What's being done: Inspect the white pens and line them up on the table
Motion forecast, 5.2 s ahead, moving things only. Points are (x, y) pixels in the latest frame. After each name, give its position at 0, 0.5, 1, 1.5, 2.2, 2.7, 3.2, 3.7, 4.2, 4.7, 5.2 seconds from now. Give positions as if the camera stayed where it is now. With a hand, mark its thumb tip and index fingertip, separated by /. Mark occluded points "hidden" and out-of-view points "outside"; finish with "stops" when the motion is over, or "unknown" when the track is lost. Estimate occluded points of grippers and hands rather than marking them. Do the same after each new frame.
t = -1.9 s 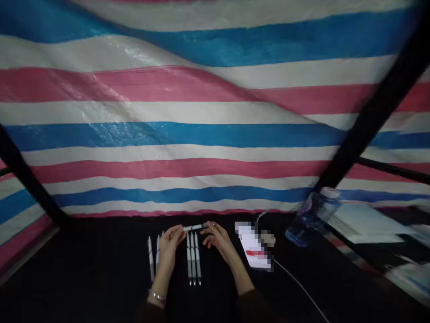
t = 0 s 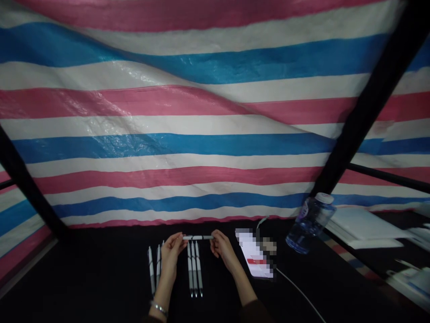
white pen with grey grip: (197, 238) (196, 238) (195, 239) (194, 238) (192, 239) (191, 238) (189, 238) (176, 240) (176, 241) (176, 242) (177, 245)
left hand: (184, 236)/(181, 234) (182, 235)/(180, 234) (181, 234)/(179, 233) (181, 234)/(180, 233) (179, 235)/(178, 234) (178, 235)/(176, 235) (177, 234)/(178, 234) (171, 233)/(159, 230) (171, 233)/(161, 230) (171, 233)/(160, 228) (172, 233)/(164, 228)
right hand: (211, 232)/(214, 238) (211, 227)/(214, 246) (208, 230)/(214, 249) (206, 230)/(209, 245) (203, 234)/(207, 248) (203, 235)/(206, 248) (201, 237)/(205, 248) (209, 228)/(203, 242) (213, 227)/(205, 241) (211, 228)/(205, 241) (210, 229)/(205, 241)

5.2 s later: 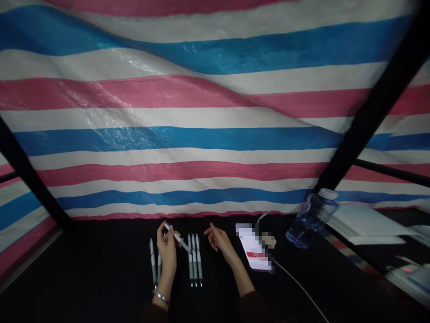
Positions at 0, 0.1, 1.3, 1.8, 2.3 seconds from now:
white pen with grey grip: (178, 238) (176, 239) (184, 255) (182, 258) (186, 260)
left hand: (173, 226)/(165, 221) (171, 226)/(164, 221) (185, 238)/(185, 234) (181, 241)/(184, 241) (184, 241)/(185, 240)
right hand: (210, 223)/(205, 234) (210, 223)/(205, 235) (208, 225)/(206, 235) (207, 227)/(206, 236) (205, 230)/(204, 236)

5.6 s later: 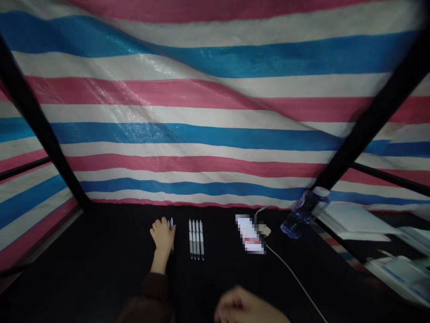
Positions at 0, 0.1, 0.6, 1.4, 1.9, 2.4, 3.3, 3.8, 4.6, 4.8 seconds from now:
white pen with grey grip: (172, 234) (173, 235) (174, 230) (189, 216) (194, 222) stops
left hand: (173, 226)/(167, 224) (173, 226)/(167, 224) (172, 220)/(172, 224) (183, 215)/(182, 219) (191, 218)/(187, 224) (190, 217)/(186, 236) (186, 214)/(187, 233) stops

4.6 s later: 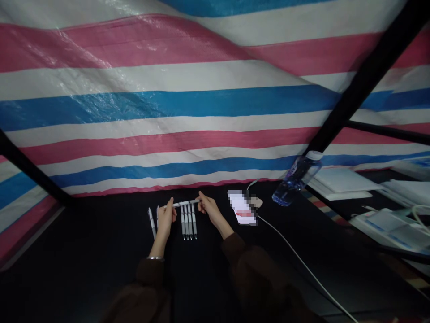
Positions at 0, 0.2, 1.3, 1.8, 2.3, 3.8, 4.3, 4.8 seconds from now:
white pen with grey grip: (183, 204) (183, 204) (175, 203) (163, 200) (165, 200) (173, 203) stops
grey pen grip with ink refill: hidden hidden (195, 199) (211, 193) (207, 192) (197, 195) (196, 198) (199, 195)
left hand: (173, 198)/(175, 215) (172, 198)/(175, 215) (170, 198)/(173, 213) (158, 196)/(163, 210) (158, 197)/(164, 211) (169, 200)/(172, 211) (173, 200)/(176, 209) (169, 201)/(171, 209)
right hand: (198, 194)/(195, 201) (195, 198)/(194, 199) (197, 198)/(197, 197) (213, 188)/(212, 197) (210, 189)/(209, 192) (203, 193)/(200, 193) (199, 196)/(199, 193) (204, 194)/(204, 193)

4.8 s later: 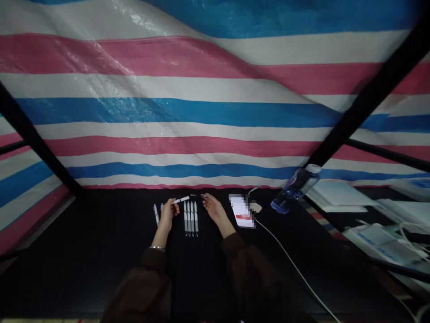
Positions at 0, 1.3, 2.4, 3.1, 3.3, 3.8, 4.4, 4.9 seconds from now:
white pen with grey grip: (179, 201) (188, 201) (187, 202) (186, 202) (186, 202) (185, 203) (175, 209) (173, 216)
left hand: (175, 199)/(176, 206) (180, 198)/(180, 201) (179, 197)/(179, 202) (179, 197)/(179, 202) (179, 197)/(179, 203) (179, 197)/(179, 203) (168, 195)/(164, 196) (170, 196)/(169, 197)
right hand: (207, 195)/(207, 195) (200, 195)/(199, 206) (200, 195)/(203, 207) (200, 195)/(201, 206) (199, 196)/(202, 210) stops

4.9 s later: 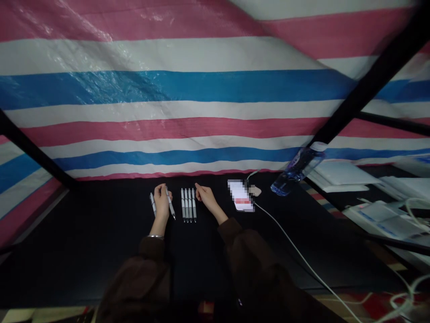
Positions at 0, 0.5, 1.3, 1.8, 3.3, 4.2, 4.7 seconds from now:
white pen with grey grip: (170, 204) (170, 202) (169, 202) (178, 202) (180, 204) stops
left hand: (165, 184)/(165, 186) (168, 183)/(167, 184) (167, 183)/(167, 184) (180, 192)/(181, 189) (180, 195)/(181, 190) (164, 195)/(161, 195) (167, 197)/(166, 198)
right hand: (195, 184)/(198, 197) (195, 183)/(198, 197) (194, 184)/(197, 197) (197, 185)/(198, 192) (194, 190)/(193, 188) stops

